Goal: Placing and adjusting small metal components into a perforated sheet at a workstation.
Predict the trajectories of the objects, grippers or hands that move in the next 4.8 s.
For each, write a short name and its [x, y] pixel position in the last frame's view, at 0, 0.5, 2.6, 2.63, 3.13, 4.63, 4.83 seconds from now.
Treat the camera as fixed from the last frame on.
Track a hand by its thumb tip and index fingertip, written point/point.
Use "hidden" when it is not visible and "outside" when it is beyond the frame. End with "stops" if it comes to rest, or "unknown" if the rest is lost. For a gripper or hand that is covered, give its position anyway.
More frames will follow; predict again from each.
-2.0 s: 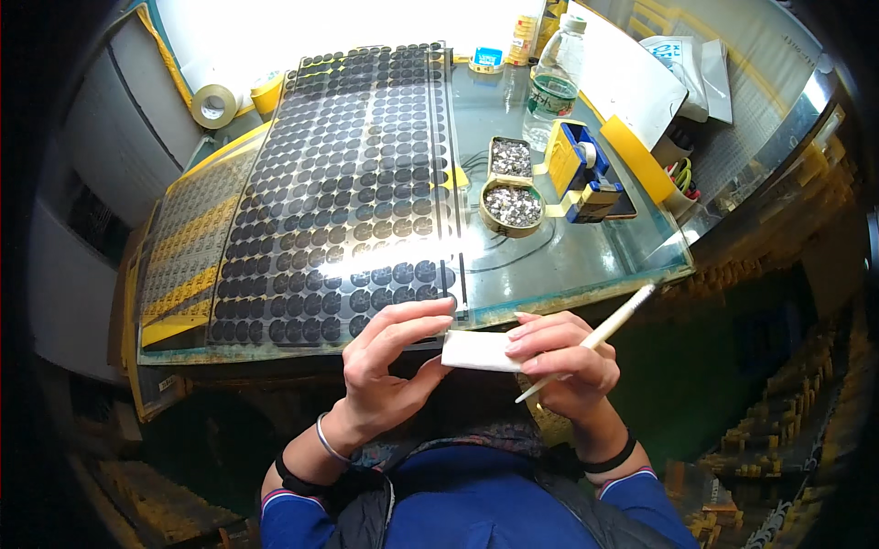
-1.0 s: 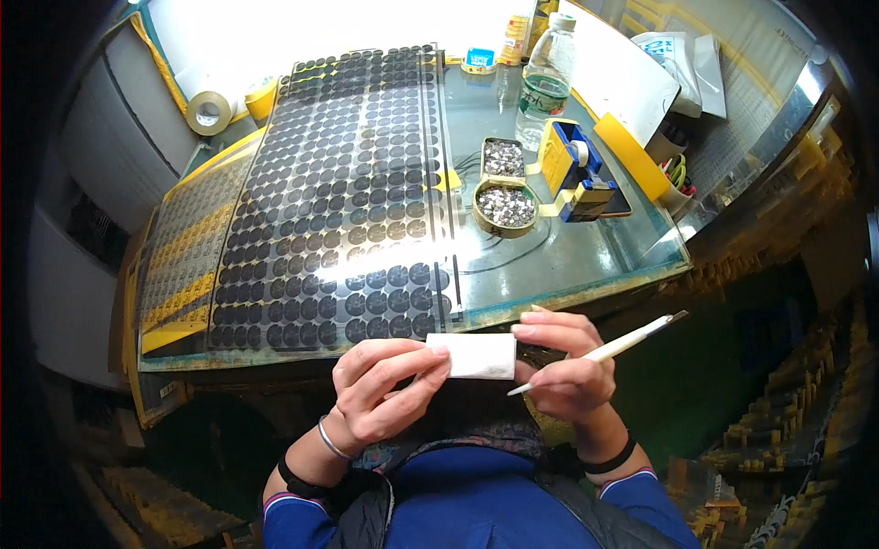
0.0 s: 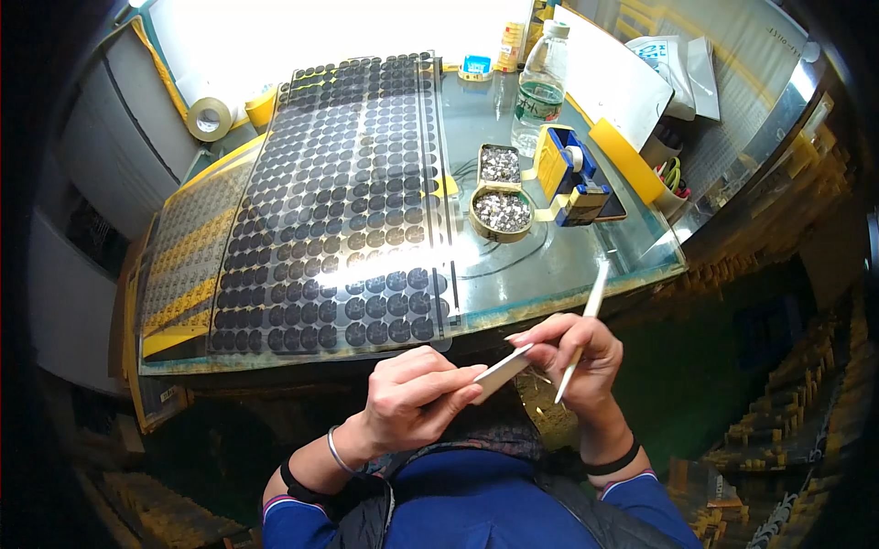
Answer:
folded white paper pad: [500, 373] [638, 244] stops
white-handled craft knife: [585, 328] [675, 220] [503, 374] [503, 374] [530, 323] [522, 311] [514, 316]
left hand: [476, 386]/[478, 369] [439, 367]/[437, 327] [449, 358]/[453, 333] [449, 358]/[453, 333] [444, 330]/[449, 315] [445, 304]/[437, 301] [448, 305]/[440, 302]
right hand: [530, 347]/[560, 357] [650, 219]/[656, 227] [484, 355]/[481, 348] [483, 354]/[481, 348] [488, 303]/[484, 288] [469, 315]/[477, 291] [466, 314]/[475, 297]

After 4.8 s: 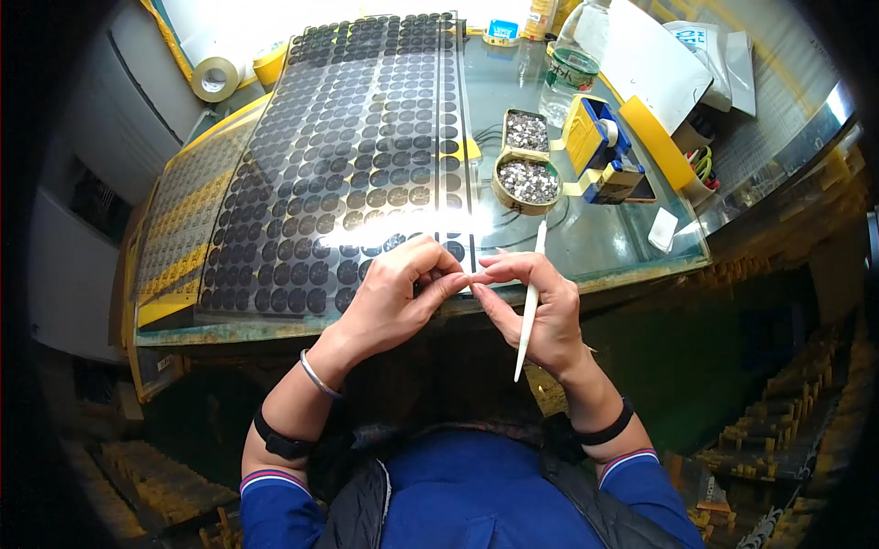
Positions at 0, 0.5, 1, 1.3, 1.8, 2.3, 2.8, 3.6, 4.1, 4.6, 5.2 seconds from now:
folded white paper pad: [662, 229] [662, 229] [662, 229] [662, 229] [662, 229] [662, 229] [662, 229] [632, 266] [654, 234] stops
white-handled craft knife: [532, 296] [701, 309] [690, 311] [696, 319] [546, 294] [659, 296] [685, 280] [660, 318] [701, 269] [519, 273] [519, 270]
left hand: [460, 279]/[452, 275] [461, 297]/[459, 291] [461, 298]/[451, 300] [459, 295]/[454, 295] [459, 294]/[462, 282] [460, 296]/[459, 270] [442, 290]/[442, 284] [430, 293]/[432, 287] [436, 266]/[434, 270] [445, 260]/[446, 262] [448, 267]/[452, 257]
right hand: [479, 290]/[490, 273] [677, 276]/[692, 278] [677, 287]/[689, 287] [683, 287]/[692, 289] [514, 274]/[508, 262] [634, 260]/[645, 255] [657, 253]/[675, 245] [627, 302]/[637, 297] [683, 233]/[698, 229] [463, 267]/[470, 250] [466, 259]/[487, 249]

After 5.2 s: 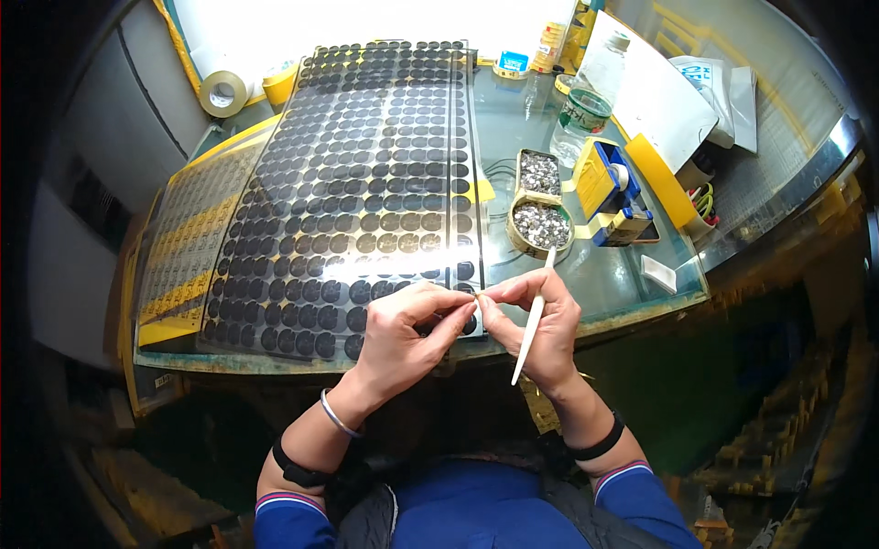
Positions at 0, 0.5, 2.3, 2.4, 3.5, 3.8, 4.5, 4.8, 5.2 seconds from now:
white-handled craft knife: [534, 313] [533, 318] [549, 308] [552, 313] [602, 354] [477, 361] [469, 354] [493, 350] [495, 349]
film sheet with black circles: [364, 189] [366, 192] [362, 192] [360, 191] [358, 180] [367, 180] [382, 163] [390, 192] [334, 214]
left hand: [467, 310]/[470, 300] [467, 312]/[468, 298] [446, 293]/[459, 300] [445, 293]/[458, 300] [410, 282]/[418, 308] [380, 226]/[392, 245] [510, 208]/[522, 196] [306, 244]/[307, 224] [190, 362]/[192, 356]
right hand: [484, 301]/[504, 292] [479, 308]/[503, 301] [492, 303]/[531, 300] [503, 302]/[540, 301] [573, 325]/[584, 321] [444, 357]/[446, 342] [445, 363]/[441, 343] [463, 363]/[460, 312] [462, 360]/[467, 310]

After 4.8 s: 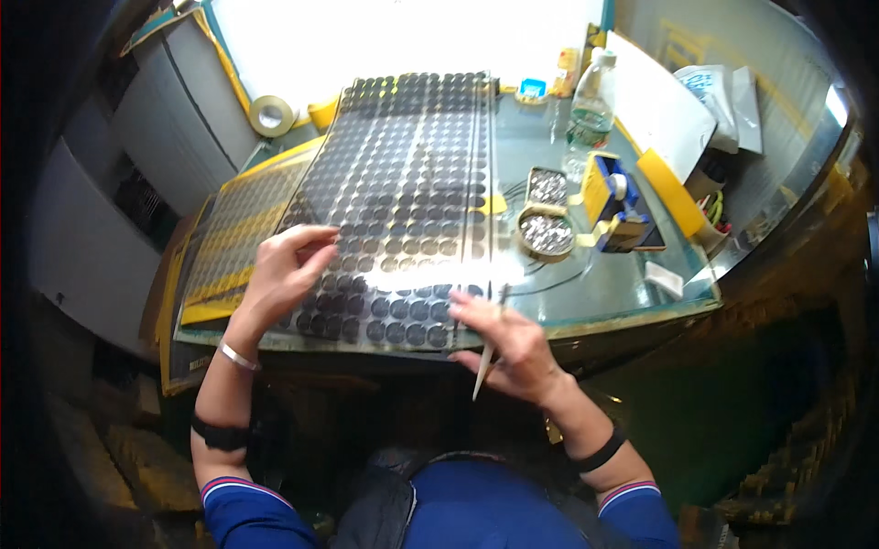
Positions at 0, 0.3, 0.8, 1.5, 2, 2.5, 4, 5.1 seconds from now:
white-handled craft knife: [489, 344] [492, 344] [544, 384] [533, 398] [546, 371] [531, 354] [545, 304] [546, 327]
film sheet with black circles: [398, 203] [356, 221] [340, 263] [363, 239] [304, 259] [301, 256] [354, 174] [354, 174]
joined round and rectangular tins of metal pieces: [547, 213] [547, 213] [547, 213] [547, 213] [547, 213] [547, 213] [547, 213] [516, 247]
left hand: [331, 247]/[333, 231] [222, 346]/[225, 343] [216, 338]/[261, 361] [256, 355]/[261, 332] [230, 376]/[235, 353] [283, 353]/[312, 337] [473, 220]/[507, 195] [535, 255]/[505, 205]
right hand: [464, 358]/[457, 306] [464, 355]/[465, 306] [514, 357]/[520, 354] [501, 418]/[495, 394] [498, 385]/[509, 357] [484, 349]/[490, 324] [505, 287]/[527, 270] [509, 304]/[523, 302]

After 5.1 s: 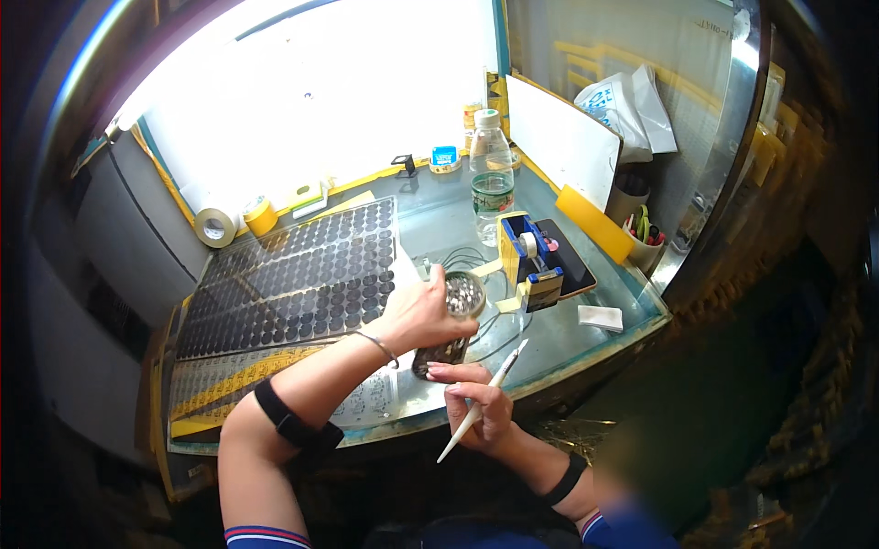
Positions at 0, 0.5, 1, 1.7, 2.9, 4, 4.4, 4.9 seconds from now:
white-handled craft knife: [483, 401] [482, 388] [461, 384] [451, 386] [456, 394] [438, 377] [401, 376] [430, 311]
clear film sheet with fine printed pattern: [295, 387] [295, 387] [273, 411] [119, 355] [279, 369] [270, 360] [217, 367] [253, 398]
joined round and rectangular tins of metal pieces: [450, 327] [473, 291] stops
left hand: [472, 328]/[436, 286] [418, 325]/[405, 303] [335, 451]/[341, 426] [93, 446]/[94, 439] [403, 414]/[378, 386] [358, 396]/[358, 382] [230, 456]/[223, 442] [224, 496]/[232, 497]
right hand: [446, 387]/[454, 384] [449, 372]/[456, 363] [432, 368]/[433, 357] [426, 373]/[430, 362] [422, 391]/[427, 382] [405, 379]/[417, 361] [372, 393]/[379, 368] [406, 312]/[409, 305]

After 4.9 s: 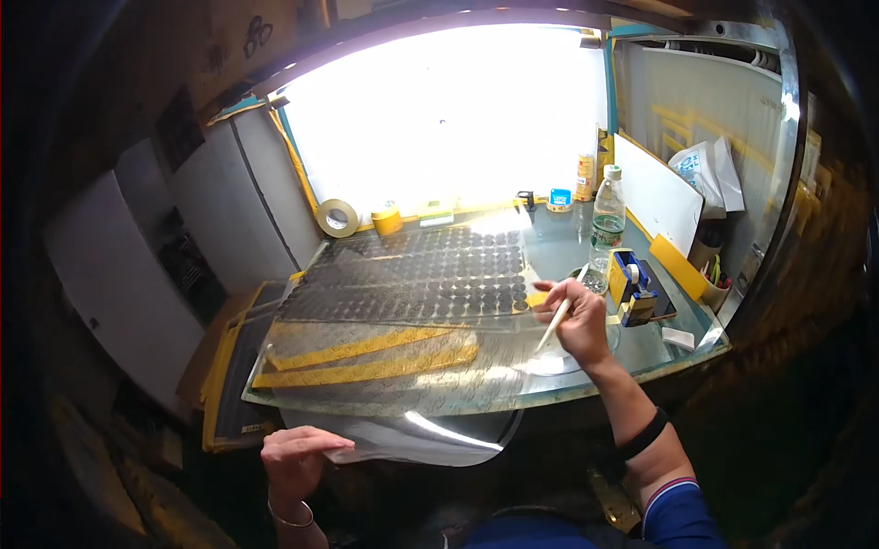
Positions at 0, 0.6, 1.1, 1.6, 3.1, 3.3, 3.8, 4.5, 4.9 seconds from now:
white-handled craft knife: [562, 310] [529, 381] [556, 351] [613, 368] [587, 416] [586, 417] [585, 414] [579, 423] [587, 400]
clear film sheet with fine printed pattern: [405, 350] [372, 328] [400, 330] [427, 331] [436, 342] stops
left hand: [335, 435]/[344, 438] [354, 417]/[361, 413] [344, 406]/[347, 404] [515, 396]/[516, 383] [533, 420]/[532, 392] [535, 418]/[532, 395] stops
right hand: [542, 309]/[547, 303] [511, 379]/[526, 379] [541, 347]/[541, 342] [601, 361]/[597, 335] [564, 409]/[563, 401] [563, 409]/[562, 402] [564, 408]/[564, 402] [557, 407]/[556, 400] [566, 383]/[570, 376]

